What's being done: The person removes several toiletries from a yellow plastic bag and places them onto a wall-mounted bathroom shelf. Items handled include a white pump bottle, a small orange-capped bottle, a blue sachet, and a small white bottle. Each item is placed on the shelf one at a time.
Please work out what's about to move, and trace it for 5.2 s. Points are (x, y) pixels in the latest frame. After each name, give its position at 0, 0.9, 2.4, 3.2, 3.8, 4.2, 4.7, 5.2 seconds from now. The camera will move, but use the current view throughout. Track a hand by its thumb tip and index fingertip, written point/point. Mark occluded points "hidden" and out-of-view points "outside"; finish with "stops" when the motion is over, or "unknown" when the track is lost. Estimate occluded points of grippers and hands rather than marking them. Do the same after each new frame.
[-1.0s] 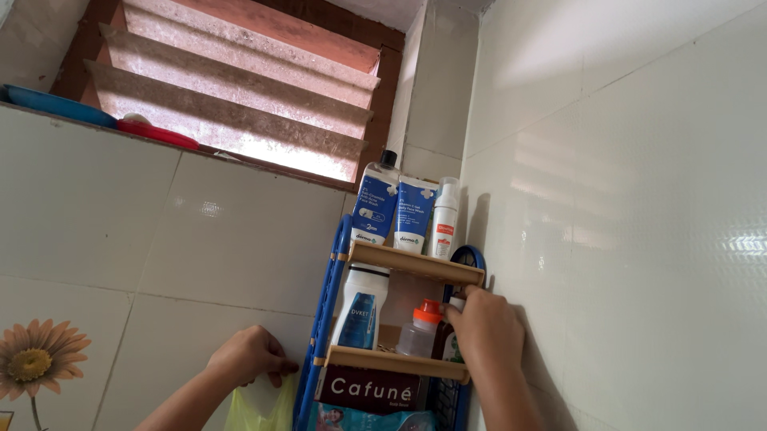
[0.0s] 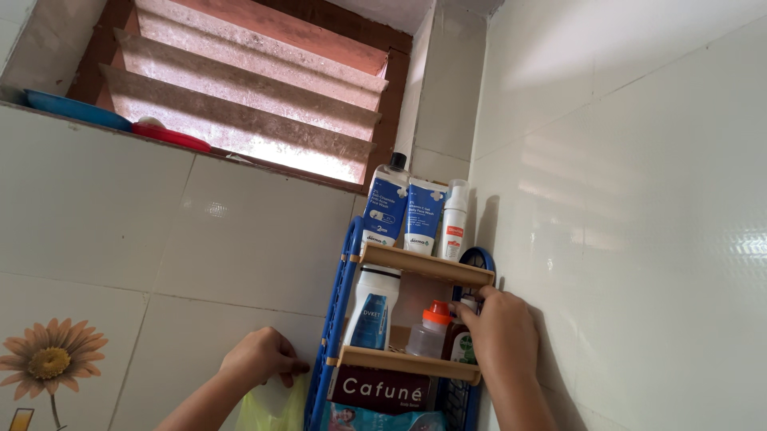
yellow plastic bag: (272, 408) outside outside outside outside outside outside outside
small brown bottle with white cap: (463, 336) (479, 376) hidden hidden hidden hidden hidden hidden
left hand: (305, 367)/(293, 375) outside outside outside outside outside outside outside
right hand: (457, 306)/(477, 306) outside outside outside outside outside outside outside

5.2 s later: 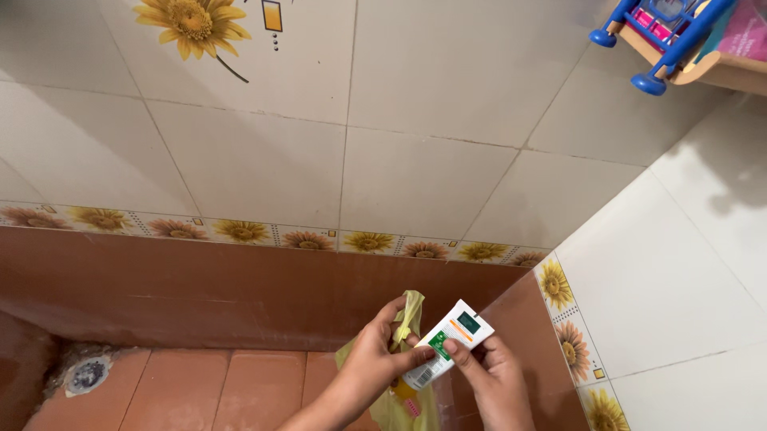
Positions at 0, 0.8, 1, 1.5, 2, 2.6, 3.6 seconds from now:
yellow plastic bag: (393, 374) (394, 366) (397, 372) (374, 393) (376, 368) (365, 364) (390, 404)
white tube with yellow cap: (443, 347) (442, 348) (447, 346) (427, 333) (421, 331) (420, 345) (388, 354)
left hand: (432, 354)/(411, 298) (432, 356)/(406, 295) (432, 365)/(403, 304) (413, 360)/(399, 315) (405, 349)/(377, 303) (410, 355)/(377, 304) (380, 321)/(397, 324)
right hand: (455, 342)/(451, 337) (451, 337)/(447, 337) (461, 336)/(455, 334) (426, 364)/(420, 359) (418, 360)/(418, 371) (427, 343)/(425, 353) (395, 364)/(404, 324)

